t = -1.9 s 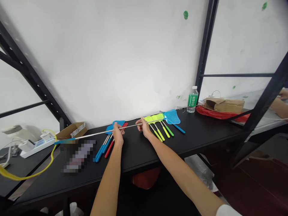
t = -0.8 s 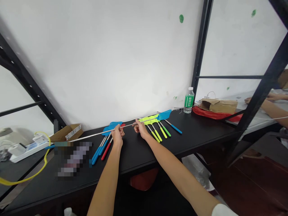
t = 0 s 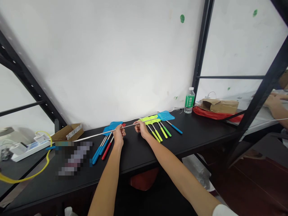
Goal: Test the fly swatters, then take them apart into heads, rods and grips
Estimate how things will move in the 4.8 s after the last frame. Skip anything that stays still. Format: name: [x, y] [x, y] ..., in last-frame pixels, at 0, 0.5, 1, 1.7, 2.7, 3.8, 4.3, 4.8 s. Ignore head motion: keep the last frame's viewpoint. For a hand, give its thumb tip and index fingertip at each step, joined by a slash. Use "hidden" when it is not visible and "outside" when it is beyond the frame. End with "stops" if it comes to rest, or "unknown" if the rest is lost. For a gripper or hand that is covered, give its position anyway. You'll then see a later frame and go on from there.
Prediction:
blue telescopic fly swatter: [119, 128] [119, 129] [119, 129] [119, 129] [119, 129] [113, 132] [114, 132] [123, 128]
left hand: [122, 124]/[121, 128] [123, 126]/[122, 128] [123, 126]/[122, 128] [122, 126]/[122, 127] [123, 126]/[121, 125] [113, 126]/[118, 131] [122, 124]/[125, 132] [107, 127]/[112, 133]
right hand: [138, 122]/[134, 124] [137, 122]/[134, 125] [136, 122]/[134, 125] [136, 122]/[134, 125] [136, 122]/[134, 125] [155, 115]/[148, 118] [143, 116]/[137, 122] [151, 116]/[145, 120]

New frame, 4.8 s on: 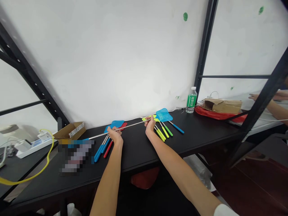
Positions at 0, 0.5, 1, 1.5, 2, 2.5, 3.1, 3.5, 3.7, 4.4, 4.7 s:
blue telescopic fly swatter: [125, 127] [124, 127] [122, 127] [120, 128] [121, 128] [123, 127] [123, 128] [129, 126] [138, 119] [144, 106] [136, 108]
left hand: [109, 126]/[114, 132] [111, 126]/[114, 132] [115, 125]/[117, 130] [112, 126]/[114, 131] [118, 124]/[120, 130] [113, 125]/[116, 131] [124, 123]/[127, 130] [127, 122]/[130, 129] [120, 123]/[125, 128] [147, 133]/[148, 133] [147, 133]/[147, 138]
right hand: [152, 116]/[147, 119] [150, 116]/[144, 120] [142, 115]/[135, 122] [153, 114]/[144, 117] [148, 116]/[140, 120] [152, 116]/[145, 120] [140, 118]/[133, 123] [145, 114]/[140, 119] [154, 110]/[148, 113] [143, 85]/[144, 95] [134, 90]/[135, 100]

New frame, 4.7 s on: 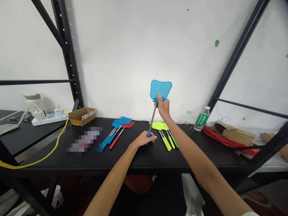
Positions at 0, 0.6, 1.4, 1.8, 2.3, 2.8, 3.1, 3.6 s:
blue telescopic fly swatter: [155, 110] [151, 110] [150, 110] [146, 108] [143, 115] [141, 116] [150, 121] [152, 129]
left hand: [157, 137]/[155, 141] [155, 132]/[148, 141] [151, 127]/[144, 136] [149, 126]/[143, 134] [147, 126]/[143, 134] [145, 127]/[145, 130] [149, 131]/[149, 134] [151, 128]/[150, 135]
right hand: [160, 94]/[156, 103] [155, 94]/[150, 104] [155, 94]/[149, 105] [149, 94]/[144, 104] [144, 107]/[139, 116] [138, 123]/[137, 126] [147, 125]/[143, 127] [151, 126]/[150, 124]

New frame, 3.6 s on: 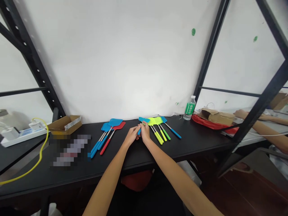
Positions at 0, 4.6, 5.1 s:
blue telescopic fly swatter: [142, 127] [152, 132] [152, 132]
left hand: [141, 126]/[140, 133] [134, 131]/[135, 127] [121, 131]/[121, 129]
right hand: [141, 124]/[140, 122] [127, 138]/[124, 138] [128, 136]/[125, 137]

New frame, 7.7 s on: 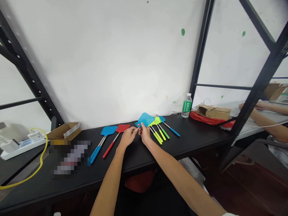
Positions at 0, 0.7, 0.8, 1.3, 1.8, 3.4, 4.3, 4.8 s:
blue telescopic fly swatter: [134, 133] [133, 132] [133, 132] [133, 134] [134, 136] [132, 140] [139, 140] [142, 145]
left hand: [138, 129]/[138, 132] [136, 131]/[135, 129] [135, 130]/[134, 129] [136, 130]/[135, 136] stops
right hand: [141, 122]/[138, 125] [138, 124]/[137, 129] [137, 125]/[137, 130] [136, 126]/[135, 132] [137, 124]/[136, 130] [135, 126]/[132, 130] [140, 122]/[139, 128] [142, 121]/[140, 127]

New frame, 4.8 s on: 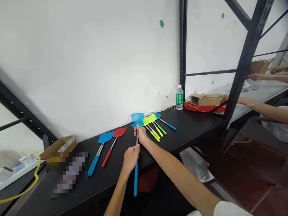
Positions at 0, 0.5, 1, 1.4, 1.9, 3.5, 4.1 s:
blue telescopic fly swatter: [137, 148] [134, 150] [130, 146] [131, 146] [134, 148] [128, 141] [124, 142]
left hand: [139, 144]/[137, 155] [136, 145]/[136, 156] [133, 143]/[135, 148] [133, 142]/[134, 151] [136, 144]/[135, 155] [127, 145]/[127, 149] [118, 149]/[119, 153]
right hand: [136, 123]/[136, 128] [134, 124]/[131, 131] [127, 131]/[128, 138] [129, 129]/[130, 137] [132, 125]/[133, 132] [129, 131]/[133, 138] [135, 127]/[137, 134]

